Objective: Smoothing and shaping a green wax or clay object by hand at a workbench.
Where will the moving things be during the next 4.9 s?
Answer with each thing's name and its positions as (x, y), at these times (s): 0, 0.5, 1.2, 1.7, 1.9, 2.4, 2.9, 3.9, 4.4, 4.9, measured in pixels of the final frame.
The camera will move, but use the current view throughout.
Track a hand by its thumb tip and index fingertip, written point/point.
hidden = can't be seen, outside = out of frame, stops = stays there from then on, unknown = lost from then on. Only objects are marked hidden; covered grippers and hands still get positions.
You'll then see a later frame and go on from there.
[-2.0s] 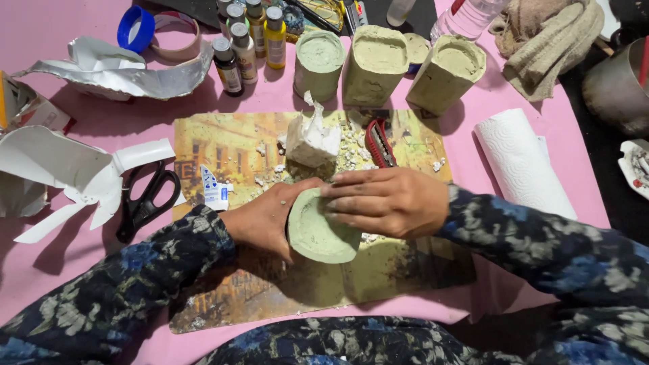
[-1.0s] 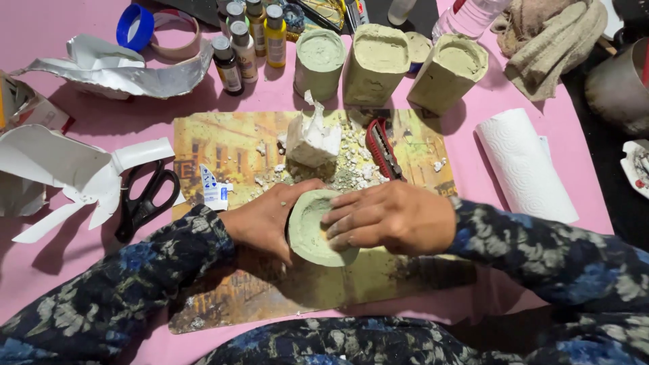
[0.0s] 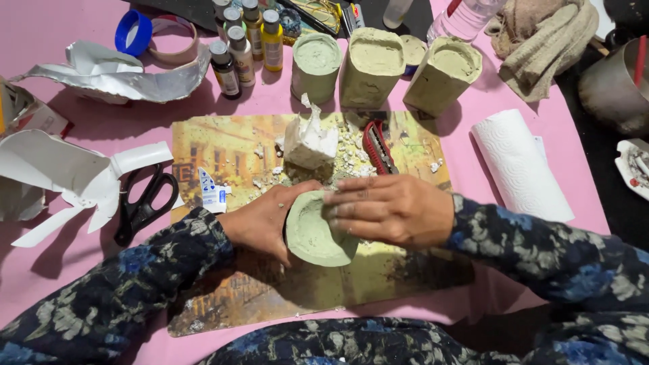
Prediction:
pale green cast pot with hollow top: (321, 229) (322, 228) (321, 229) (320, 237) (327, 240) (320, 228) (311, 211) (313, 217) stops
small piece of sandpaper: hidden hidden (338, 250) (375, 229) (375, 222) (378, 211) (324, 211) (331, 216) (332, 218) (333, 223)
left hand: (297, 269)/(329, 200) (297, 266)/(326, 202) (295, 268)/(329, 201) (280, 280)/(349, 191) (289, 286)/(361, 203) (304, 271)/(326, 186) (310, 253)/(312, 171) (315, 253)/(316, 178) stops
right hand: (360, 229)/(336, 217) (361, 229)/(347, 217) (370, 249)/(345, 251) (390, 225)/(385, 226) (392, 215)/(377, 212) (391, 217)/(379, 207) (355, 229)/(326, 219) (348, 224)/(341, 222) (348, 223)/(340, 218) (362, 222)/(344, 223)

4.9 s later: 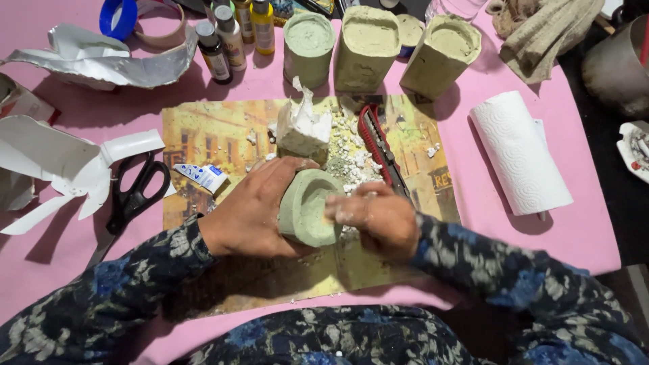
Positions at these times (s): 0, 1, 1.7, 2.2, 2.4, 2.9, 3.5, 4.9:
small piece of sandpaper: (329, 216) (346, 201) (333, 192) (328, 207) (327, 235) (327, 229) (321, 227) (316, 203)
left hand: (311, 247)/(311, 166) (313, 250)/(312, 167) (313, 249)/(313, 166) (315, 248)/(315, 169) (312, 248)/(312, 168) (316, 249)/(312, 166) (319, 243)/(308, 165) (325, 236)/(293, 164)
right hand: (359, 215)/(340, 216) (357, 205)/(349, 194) (353, 202)/(335, 192) (355, 216)/(332, 198) (345, 243)/(329, 234) (358, 236)/(329, 227) (343, 239)/(324, 224) (319, 212)/(319, 206)

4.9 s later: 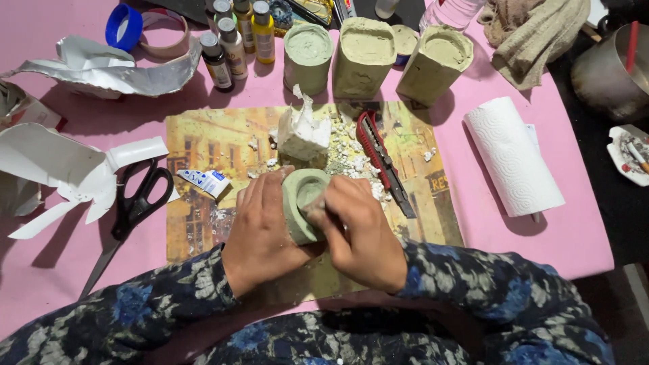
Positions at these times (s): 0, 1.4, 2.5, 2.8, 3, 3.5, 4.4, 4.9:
pale green cast pot with hollow top: (307, 206) (314, 218) (318, 224) (320, 224) (316, 224) (296, 224) (279, 214) (274, 206)
small piece of sandpaper: (312, 207) hidden (311, 200) hidden hidden hidden (348, 180) (345, 176)
left hand: (322, 239)/(289, 169) (314, 269)/(315, 176) (309, 265)/(313, 188) (310, 264)/(316, 186) (304, 265)/(315, 185) (292, 255)/(310, 172) (280, 267)/(309, 189) (300, 258)/(333, 222)
right hand: (316, 216)/(315, 209) (378, 197)/(354, 184) (331, 217)/(314, 201) (345, 215)/(332, 211) (388, 176)/(360, 156) (302, 201)/(285, 179) (362, 167)/(352, 165) (355, 166)/(349, 167)

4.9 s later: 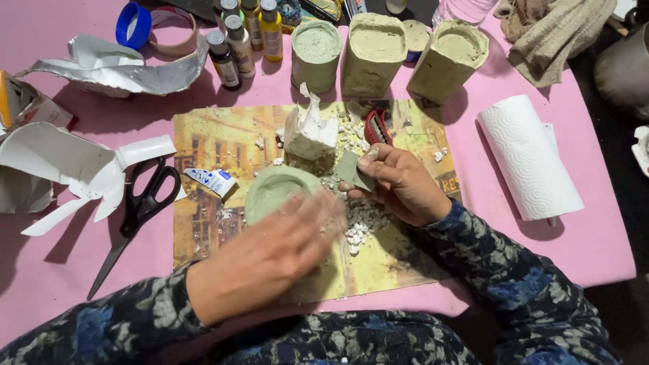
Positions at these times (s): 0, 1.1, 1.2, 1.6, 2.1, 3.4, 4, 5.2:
pale green cast pot with hollow top: (281, 200) (297, 170) (306, 177) (315, 188) stops
small piece of sandpaper: (354, 170) (359, 155) (361, 154) (339, 169) (338, 170) hidden hidden hidden
left hand: (307, 253)/(341, 217) (324, 207)/(305, 131) (333, 215)/(299, 133) (339, 231)/(307, 138) (328, 225)/(299, 146) stops
right hand: (365, 160)/(358, 161) (370, 156)/(358, 152) (378, 151)/(360, 144) (347, 184)/(335, 152) (351, 215)/(348, 157) (372, 228)/(358, 192) (367, 220)/(359, 179) (361, 201)/(347, 142)

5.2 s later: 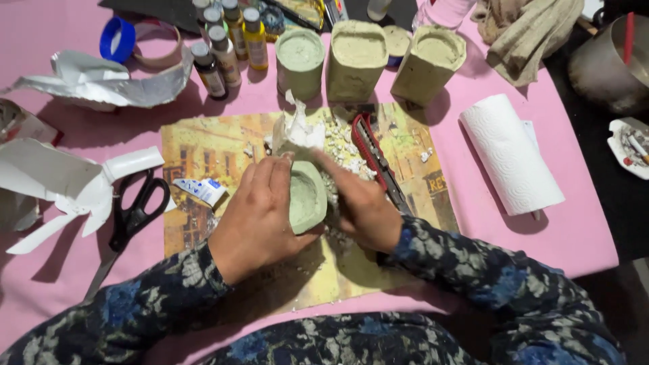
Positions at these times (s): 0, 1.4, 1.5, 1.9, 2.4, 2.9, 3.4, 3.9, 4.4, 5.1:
pale green cast pot with hollow top: (303, 197) (305, 204) (309, 208) (312, 202) (312, 207) (313, 201) stops
small piece of sandpaper: hidden (354, 198) (355, 195) (347, 183) (336, 183) (332, 175) (329, 183) (326, 191) (329, 182) (330, 184)
white foam block: (298, 134) (275, 149) stops
left hand: (316, 234)/(286, 155) (326, 246)/(296, 159) (332, 256)/(295, 162) (321, 245)/(314, 160) (327, 245)/(309, 164) (330, 236)/(299, 158) (328, 239)/(304, 159) (329, 243)/(305, 160) (331, 237)/(305, 159) (331, 236)/(305, 158)
right hand: (349, 207)/(333, 150) (367, 195)/(359, 185) (368, 193)/(363, 187) (357, 187)/(364, 186) (347, 193)/(341, 176) (340, 223)/(334, 173) (336, 223)/(338, 174) (330, 230)/(339, 177) (348, 231)/(341, 173) (347, 229)/(339, 169)

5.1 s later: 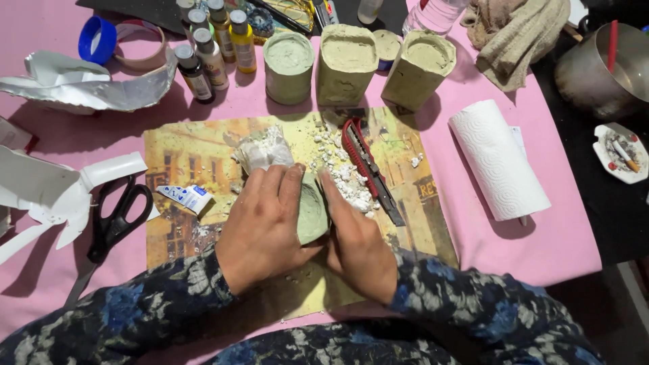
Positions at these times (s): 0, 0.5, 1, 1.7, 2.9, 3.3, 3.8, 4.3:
pale green cast pot with hollow top: (308, 209) (307, 208) (307, 214) (307, 224) (302, 228) stops
small piece of sandpaper: (321, 190) (343, 194) (361, 198) (338, 193) hidden hidden (327, 242) hidden
left hand: (322, 242)/(296, 164) (322, 244)/(297, 165) (323, 250)/(303, 171) (313, 266)/(314, 180) (308, 270)/(321, 184) (309, 272)/(324, 189) (312, 271)/(316, 181) (310, 272)/(321, 185)
right hand: (339, 235)/(330, 175) (337, 247)/(335, 190) (376, 212)/(364, 179) (343, 203)/(338, 184) (312, 263)/(313, 247) (312, 275)/(313, 265) (325, 241)/(329, 230) (319, 244)/(323, 243)

